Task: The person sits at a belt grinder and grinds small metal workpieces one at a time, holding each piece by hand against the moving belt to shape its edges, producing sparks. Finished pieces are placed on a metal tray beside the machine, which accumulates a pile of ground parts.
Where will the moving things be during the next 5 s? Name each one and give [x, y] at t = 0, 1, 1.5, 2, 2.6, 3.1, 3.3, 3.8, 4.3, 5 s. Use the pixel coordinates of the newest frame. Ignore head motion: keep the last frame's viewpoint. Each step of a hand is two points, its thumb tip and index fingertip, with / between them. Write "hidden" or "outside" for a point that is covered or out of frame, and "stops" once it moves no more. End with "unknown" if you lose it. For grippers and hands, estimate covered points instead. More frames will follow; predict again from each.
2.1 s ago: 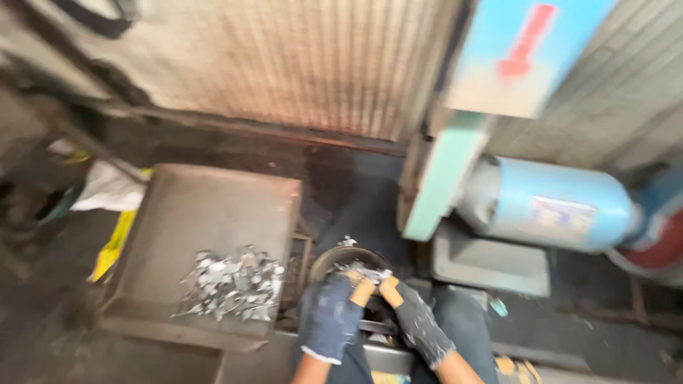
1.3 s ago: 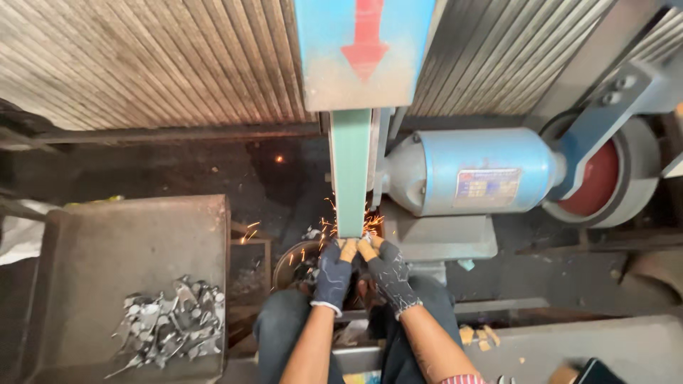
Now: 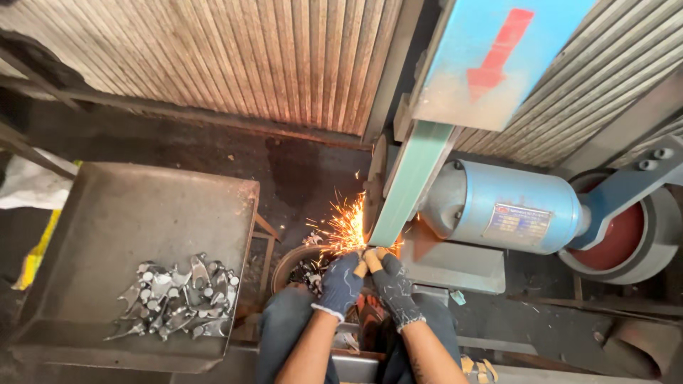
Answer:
small forked metal workpiece: [365, 251] [375, 252] [379, 251] [387, 253] [372, 285] [373, 263] [372, 260] [374, 285] [383, 281] [374, 258]
left hand: [368, 258]/[367, 249] [359, 256]/[367, 250] [378, 246]/[375, 244] [390, 249]/[386, 249] [372, 300]/[367, 286] [372, 252]/[387, 254] [380, 266]/[388, 254] [364, 311]/[367, 275] [386, 304]/[385, 286] [379, 266]/[386, 258]
right hand: [370, 253]/[365, 260] [371, 254]/[371, 255] [385, 252]/[380, 252] [396, 253]/[386, 251] [373, 296]/[376, 289] [365, 269]/[363, 252] [362, 270]/[363, 259] [367, 310]/[378, 272] [389, 307]/[380, 263] [360, 258]/[361, 255]

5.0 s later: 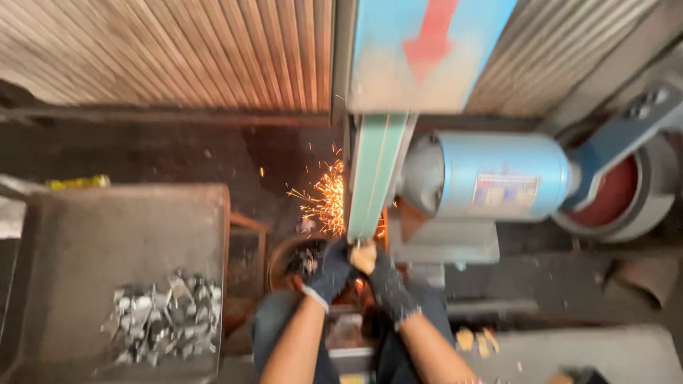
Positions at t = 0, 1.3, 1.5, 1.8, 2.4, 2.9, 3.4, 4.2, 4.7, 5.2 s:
small forked metal workpiece: [361, 244] [380, 228] [389, 229] hidden hidden hidden hidden hidden hidden hidden
small forked metal workpiece: [179, 288] [179, 288] [179, 288] [163, 273] [362, 297] [355, 238] [375, 240] [369, 259] [361, 237] [356, 248]
left hand: [366, 251]/[373, 242] [391, 254]/[389, 239] [349, 249]/[343, 242] [190, 261]/[176, 260] [364, 309]/[356, 289] [346, 251]/[342, 243] [370, 236]/[371, 236] [369, 261]/[364, 251] [355, 244]/[353, 240] [373, 251]/[370, 244]
right hand: [346, 247]/[346, 243] [390, 216]/[380, 222] [388, 243]/[398, 222] [352, 284]/[354, 265] [363, 280]/[356, 289] [354, 231]/[342, 240] [376, 238]/[372, 237] [373, 262]/[382, 241] [361, 238]/[362, 238] [365, 242]/[347, 242]

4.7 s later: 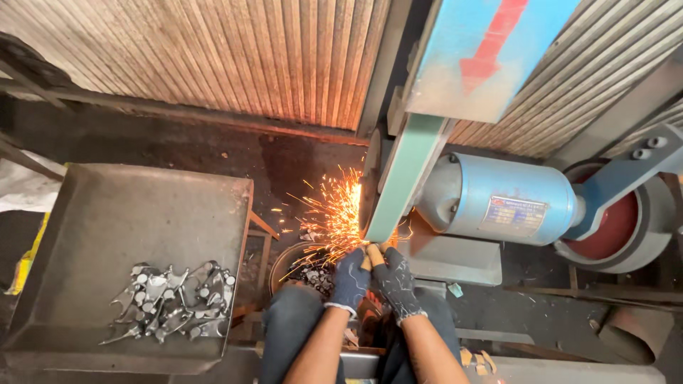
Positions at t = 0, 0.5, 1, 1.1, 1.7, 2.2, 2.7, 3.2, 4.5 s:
small forked metal workpiece: [370, 245] [366, 254] [365, 246] [365, 245] [381, 247] [378, 264] [380, 264] [372, 262] [372, 251]
left hand: [364, 251]/[362, 248] [381, 260]/[378, 254] [369, 249]/[371, 243] [370, 246]/[369, 242] [384, 245]/[378, 242] [384, 280]/[382, 270] [383, 288]/[388, 269] [371, 272]/[381, 253] [379, 260]/[386, 254]
right hand: [370, 247]/[370, 248] [375, 250]/[357, 248] [368, 249]/[366, 251] [371, 249]/[365, 252] [390, 247]/[381, 245] [379, 276]/[375, 269] [380, 281]/[370, 252] [369, 257]/[360, 252] [357, 257]/[355, 259]

